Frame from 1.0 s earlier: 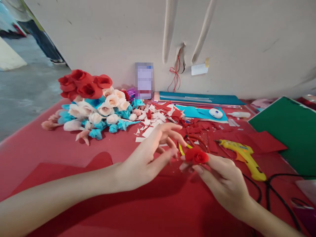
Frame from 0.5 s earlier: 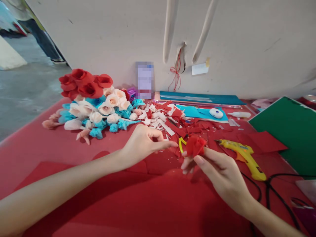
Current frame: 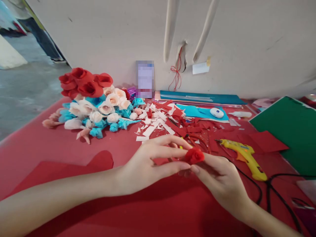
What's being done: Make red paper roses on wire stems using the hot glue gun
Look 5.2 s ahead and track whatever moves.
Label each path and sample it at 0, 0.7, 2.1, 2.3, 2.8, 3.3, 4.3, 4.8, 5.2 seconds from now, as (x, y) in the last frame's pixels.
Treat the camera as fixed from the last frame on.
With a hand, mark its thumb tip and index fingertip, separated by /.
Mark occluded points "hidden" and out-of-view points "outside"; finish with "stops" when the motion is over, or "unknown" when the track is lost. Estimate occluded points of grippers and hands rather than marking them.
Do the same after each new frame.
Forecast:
red paper rose on a wire stem: (195, 156) (195, 160) (190, 159) (190, 158) (188, 178) (193, 192) (189, 184) (191, 187) (187, 176)
left hand: (187, 166)/(199, 160) (182, 161)/(197, 162) (188, 168)/(189, 165) (188, 167)/(191, 165) (177, 182)/(198, 169) (188, 195)/(196, 196) (183, 192)/(192, 197) (184, 192)/(187, 192) (181, 179)/(184, 179)
right hand: (188, 166)/(186, 172) (185, 167)/(179, 165) (185, 173)/(183, 184) (186, 169)/(182, 177) (196, 192)/(197, 203) (194, 198)/(194, 197) (199, 193)/(193, 198) (197, 189)/(195, 200) (221, 148)/(213, 149)

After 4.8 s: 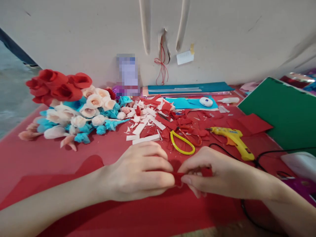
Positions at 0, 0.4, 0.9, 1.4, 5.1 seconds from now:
red paper rose on a wire stem: (177, 179) (174, 168) (175, 171) (172, 161) (170, 158)
yellow hot glue gun: (234, 137) (234, 137) (232, 135) (228, 125) hidden
left hand: (170, 184)/(172, 184) (168, 172)/(171, 172) (170, 173)/(172, 173) (168, 164)/(169, 163) (164, 159)/(162, 165)
right hand: (183, 179)/(183, 191) (205, 136)/(200, 138) (234, 140)/(235, 137) (233, 139)/(236, 129) unknown

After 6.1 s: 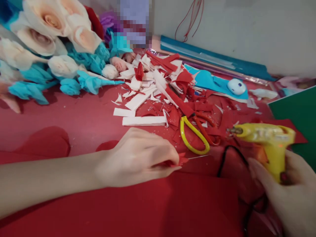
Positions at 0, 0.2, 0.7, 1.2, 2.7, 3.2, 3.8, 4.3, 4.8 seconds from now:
red paper rose on a wire stem: (181, 159) (181, 161) (180, 167) (180, 169) (184, 174) (184, 176) (183, 177) (209, 174) hidden
yellow hot glue gun: hidden (263, 134) (255, 139) stops
left hand: (179, 164)/(174, 163) (180, 166)/(176, 163) (180, 169)/(176, 167) (175, 175)/(175, 173) (179, 178)/(171, 181) (178, 180)/(172, 184) (175, 185)/(174, 187) (185, 175)/(202, 165) unknown

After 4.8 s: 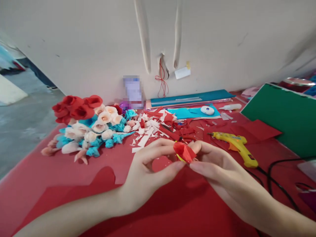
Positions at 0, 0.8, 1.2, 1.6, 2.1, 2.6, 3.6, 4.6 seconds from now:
red paper rose on a wire stem: (185, 152) (181, 152) (180, 152) (181, 155) (182, 156) (182, 152) (178, 148) (173, 141)
left hand: (183, 163)/(190, 157) (180, 161)/(187, 158) (181, 162)/(186, 160) (183, 165)/(188, 164) (182, 165)/(188, 164) (180, 164)/(188, 158) (178, 157)/(182, 152) (174, 150)/(175, 148)
right hand: (188, 158)/(189, 159) (183, 161)/(192, 164) (183, 163)/(186, 160) (184, 163)/(189, 163) (184, 164)/(191, 166) (185, 163)/(191, 165) (182, 159)/(183, 158) (189, 153)/(191, 157)

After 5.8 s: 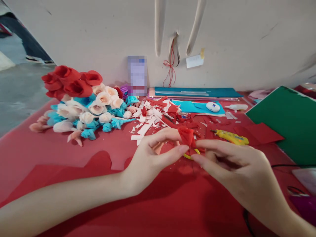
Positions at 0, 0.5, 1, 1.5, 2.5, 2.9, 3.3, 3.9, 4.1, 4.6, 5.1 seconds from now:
red paper rose on a wire stem: (187, 137) (187, 137) (186, 136) (192, 142) (195, 147) (195, 144) (196, 147) (196, 147) (195, 144) stops
left hand: (186, 146)/(186, 143) (186, 148)/(183, 148) (185, 146)/(184, 142) (190, 151)/(191, 151) (192, 160)/(196, 157) (193, 156)/(195, 154) (193, 159)/(195, 161) (194, 159)/(192, 159) (193, 155)/(192, 155) stops
right hand: (192, 153)/(192, 149) (203, 160)/(202, 163) (206, 144)/(206, 154) (195, 151)/(202, 162) (194, 154)/(201, 161) (207, 157)/(212, 156) (201, 162)/(199, 155) (212, 150)/(211, 154) (219, 150)/(218, 153) (212, 185)/(201, 154) (224, 172)/(225, 174)

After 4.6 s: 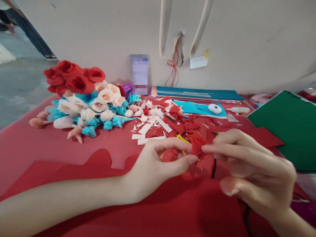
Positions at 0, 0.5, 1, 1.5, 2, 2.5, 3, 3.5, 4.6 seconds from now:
red paper rose on a wire stem: (197, 145) (199, 146) (199, 146) (199, 145) (185, 130) (185, 134) (186, 130) (177, 121) (163, 157)
left hand: (197, 158)/(195, 157) (197, 156)/(194, 158) (195, 156)/(194, 160) (195, 156)/(193, 157) (184, 139)/(185, 135) (185, 140)/(183, 140) (188, 140)/(185, 136) (179, 132)/(180, 132) (163, 163)/(162, 163)
right hand: (220, 189)/(208, 156) (231, 176)/(232, 178) (208, 160)/(208, 158) (246, 156)/(240, 163) (193, 167)/(197, 171) (191, 170)/(193, 175) (193, 165)/(197, 171) (205, 146)/(197, 151) (188, 158)/(188, 157)

